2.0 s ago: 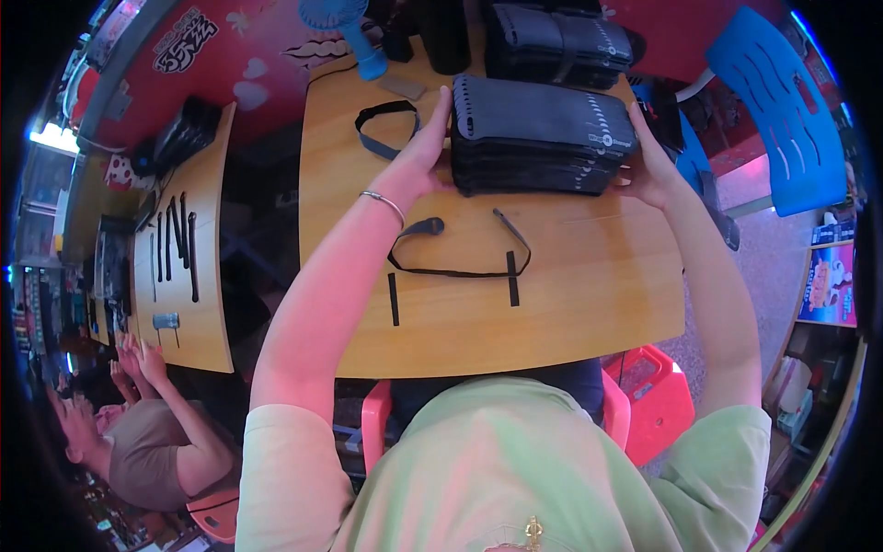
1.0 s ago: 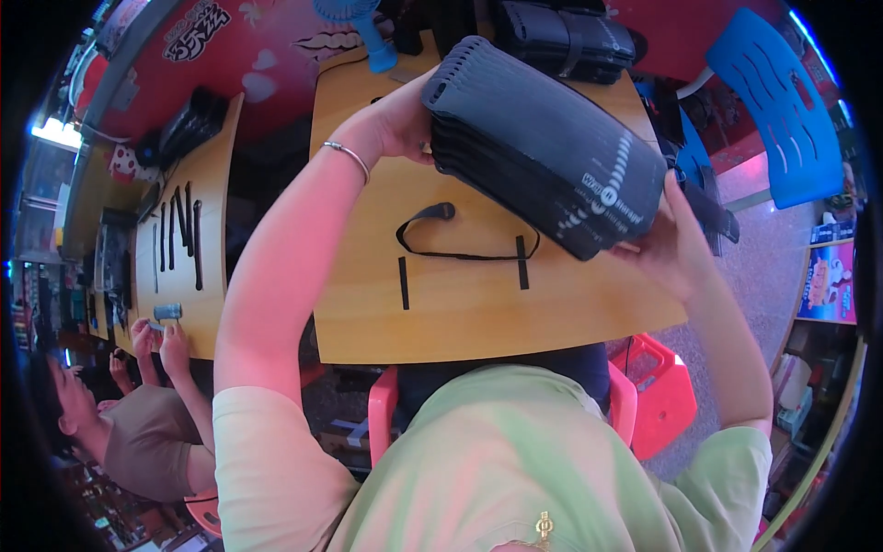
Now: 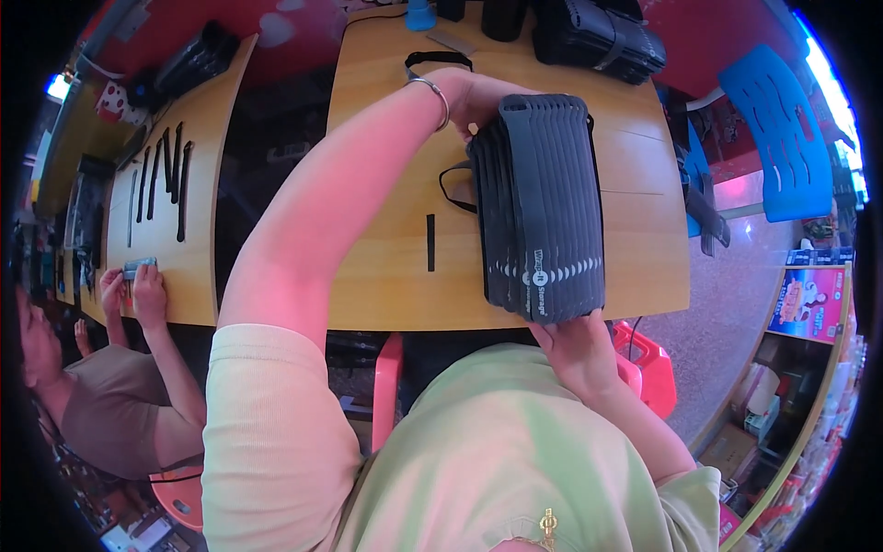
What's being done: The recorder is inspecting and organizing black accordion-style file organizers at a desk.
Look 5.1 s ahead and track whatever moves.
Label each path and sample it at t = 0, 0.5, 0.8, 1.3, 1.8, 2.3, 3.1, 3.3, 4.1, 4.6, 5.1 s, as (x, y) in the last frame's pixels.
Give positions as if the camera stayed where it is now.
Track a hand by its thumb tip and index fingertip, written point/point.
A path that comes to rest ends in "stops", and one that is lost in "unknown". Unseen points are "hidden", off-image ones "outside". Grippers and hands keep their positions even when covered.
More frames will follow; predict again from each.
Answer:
gray hook-and-loop strap: (448, 197) (448, 197) (448, 197) (448, 197) (448, 197) (445, 212) (443, 219) (448, 216) (441, 205) (443, 206) (533, 194)
left hand: (558, 101)/(544, 119) (551, 116)/(539, 130) (554, 112)/(543, 130) (560, 113)/(547, 130) (534, 105)/(527, 121) (463, 179)/(458, 179) (457, 174)/(459, 181) (466, 174)/(465, 177) (428, 159)/(441, 152) (423, 179)/(412, 163) (588, 250)/(590, 151)
right hand: (600, 296)/(559, 276) (579, 315)/(556, 288) (571, 323)/(552, 293) (560, 364)/(551, 336) (474, 280)/(481, 242) (479, 277)/(487, 237) (486, 278)/(486, 240) (481, 277)/(490, 242) (474, 267)/(488, 241) (617, 185)/(614, 163) (556, 208)/(549, 183)

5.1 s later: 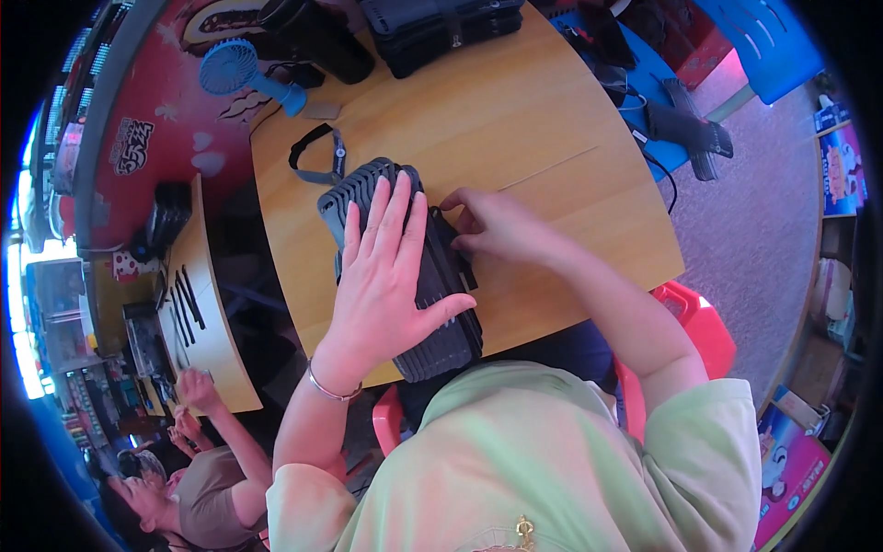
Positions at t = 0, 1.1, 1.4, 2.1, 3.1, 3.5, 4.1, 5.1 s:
stack of flat black packages: (411, 270) (411, 270) (411, 270) (410, 270) (408, 275) (397, 283) (405, 285) (406, 277)
gray hook-and-loop strap: (444, 226) (478, 245) (381, 285) (381, 285) (381, 285) (381, 285) (381, 285) (479, 223)
left hand: (470, 292)/(421, 190) (403, 274)/(327, 196) (326, 232)/(318, 201) (345, 214)/(337, 180) (358, 206)/(360, 188) (357, 206)/(360, 192) (358, 207)/(357, 194) (435, 295)/(415, 266)
right hand: (467, 233)/(454, 208) (467, 257)/(475, 241) (453, 203)/(448, 184) (393, 182)/(384, 151) (376, 196)/(357, 175) (363, 188)/(342, 174) (363, 190)/(353, 181) (469, 197)/(461, 178)

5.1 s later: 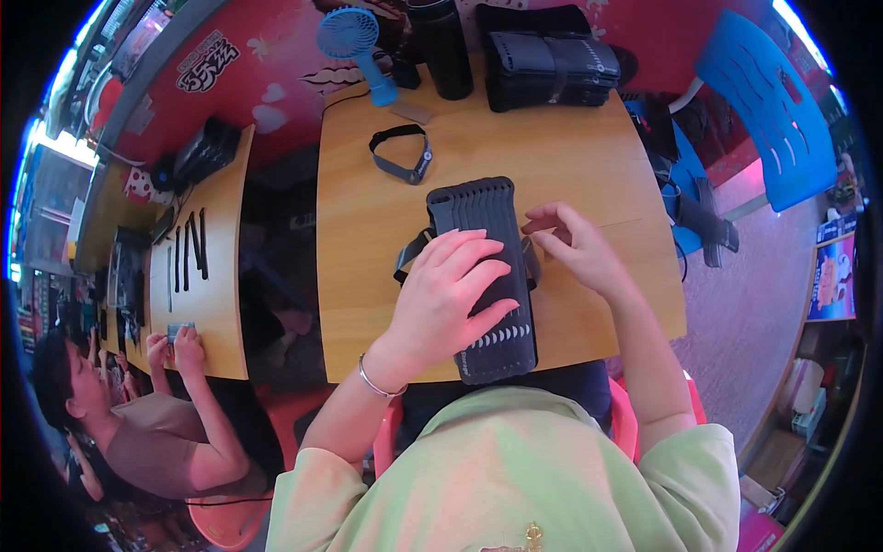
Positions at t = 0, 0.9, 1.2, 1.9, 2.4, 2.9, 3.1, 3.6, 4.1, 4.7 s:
stack of flat black packages: (483, 276) (483, 276) (483, 276) (483, 276) (483, 276) (483, 276) (483, 276) (480, 282) (471, 284) (466, 285)
gray hook-and-loop strap: (530, 257) (532, 274) (531, 278) (516, 282) (504, 285) (500, 287) (486, 292) (408, 259) (408, 263) (413, 256)
left hand: (509, 300)/(504, 269) (494, 305)/(499, 268) (494, 307)/(499, 273) (498, 308)/(502, 272) (487, 309)/(499, 278) (487, 309)/(500, 280) (489, 310)/(493, 273) (499, 308)/(491, 256) (506, 321)/(485, 236) (440, 283)/(393, 217)
right hand: (543, 229)/(537, 212) (552, 250)/(546, 252) (549, 260)/(547, 262) (520, 268)/(515, 274) (523, 266)/(521, 270) (526, 267)/(523, 273) (508, 278)/(504, 282) (492, 288)/(491, 278) (500, 308)/(492, 285) (480, 337)/(478, 280)

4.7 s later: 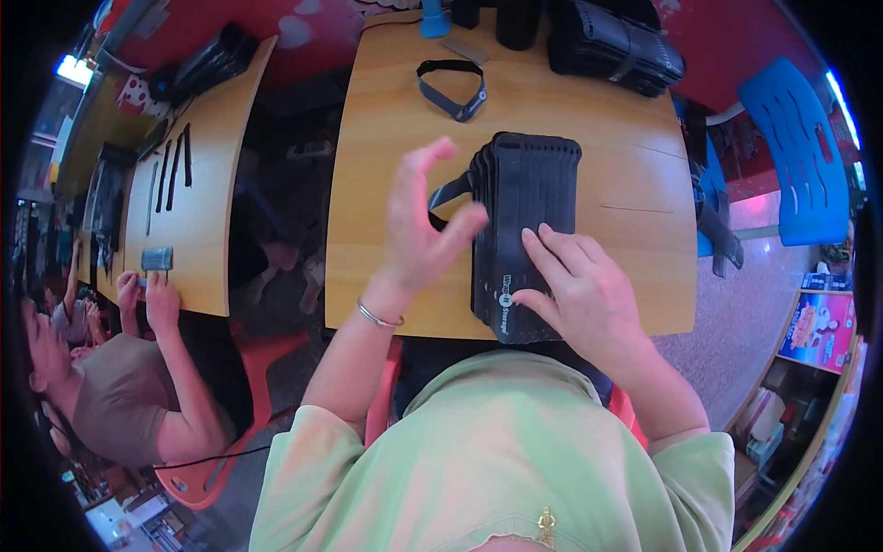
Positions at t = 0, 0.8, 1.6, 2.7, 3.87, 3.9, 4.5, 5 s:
stack of flat black packages: (524, 235) (516, 242) (518, 240) (514, 250) (516, 225) (516, 226) (513, 218) (510, 219)
gray hook-and-loop strap: (447, 196) (510, 238) (530, 248) (477, 250) (466, 279) (465, 279) (460, 289) (446, 285)
left hand: (496, 227)/(454, 144) (507, 237)/(509, 236) (522, 242)/(550, 233) (516, 216)/(537, 205) (494, 186)/(495, 163) (495, 185)/(495, 162) (497, 259)/(523, 165) (472, 245)/(525, 169)
right hand: (526, 294)/(538, 232) (521, 297)/(530, 239) (541, 266)/(556, 241) (524, 246)/(528, 243) (474, 370)/(475, 365) (476, 369)/(477, 363) (540, 210)/(540, 157) (458, 312)/(462, 278)

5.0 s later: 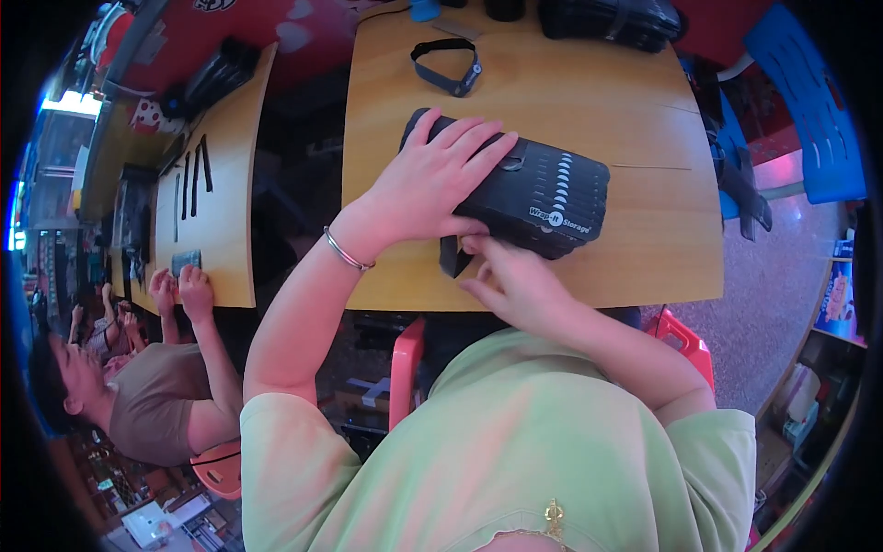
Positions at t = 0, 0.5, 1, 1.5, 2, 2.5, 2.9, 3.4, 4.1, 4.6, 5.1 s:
stack of flat black packages: (510, 185) (506, 188) (509, 189) (506, 190) (506, 195) (501, 192) (500, 192) (499, 198) (499, 207) (530, 178) (507, 189)
gray hook-and-loop strap: (453, 257) (464, 257) (467, 259) (470, 268) (482, 221) (494, 206) (496, 203) (493, 206) (503, 198) (529, 179) (499, 209)
left hand: (477, 215)/(518, 132) (485, 188)/(509, 130) (479, 195)/(497, 129) (481, 197)/(496, 130) (478, 201)/(494, 136) stops
right hand: (467, 284)/(470, 249) (460, 321)/(450, 304) (474, 333)/(453, 315) (478, 324)/(471, 317) (499, 216)/(505, 203) (509, 172)/(519, 160) (512, 164)/(522, 155) (515, 168)/(529, 153) (519, 148)/(524, 140) (540, 113)/(532, 118) (514, 146)/(511, 141)

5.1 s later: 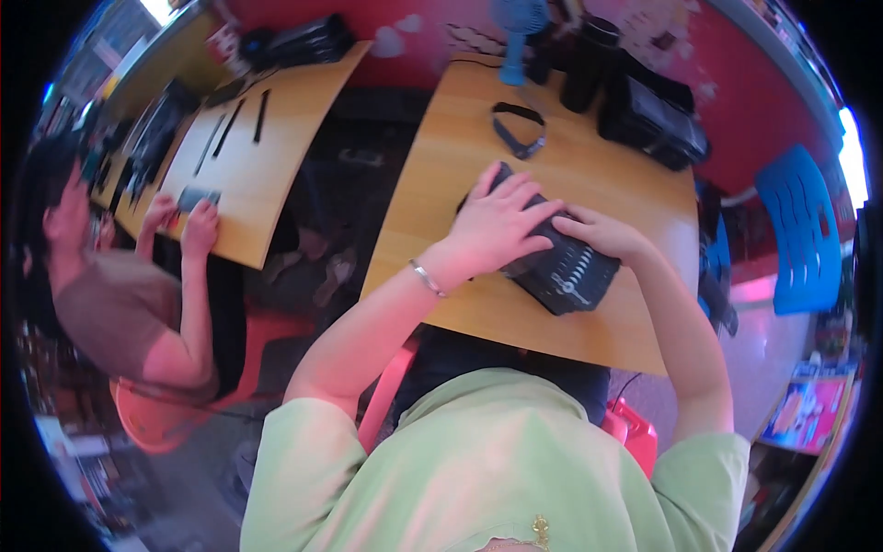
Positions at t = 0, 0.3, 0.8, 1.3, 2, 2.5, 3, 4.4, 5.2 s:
stack of flat black packages: (541, 246) (539, 244) (539, 249) (591, 209) (559, 205) (577, 207) (563, 202) (569, 196) (558, 214)
gray hook-and-loop strap: (530, 259) (540, 252) (541, 256) (599, 208) (586, 200) (590, 190) (579, 203) (575, 199) (566, 220)
left hand: (548, 240)/(560, 198) (499, 223)/(482, 177) (484, 184)/(482, 193) (521, 244)/(503, 132) (527, 252)/(517, 151) (525, 247)/(514, 163) (521, 239)/(514, 157) (536, 215)/(565, 144) (537, 236)/(569, 173)
right hand: (559, 213)/(551, 210) (597, 227)/(571, 227) (608, 281)/(595, 270) (621, 261)/(677, 203) (579, 221)/(616, 167) (523, 221)/(544, 160) (612, 191)/(644, 143) (602, 229)/(612, 154) (591, 252)/(594, 179)

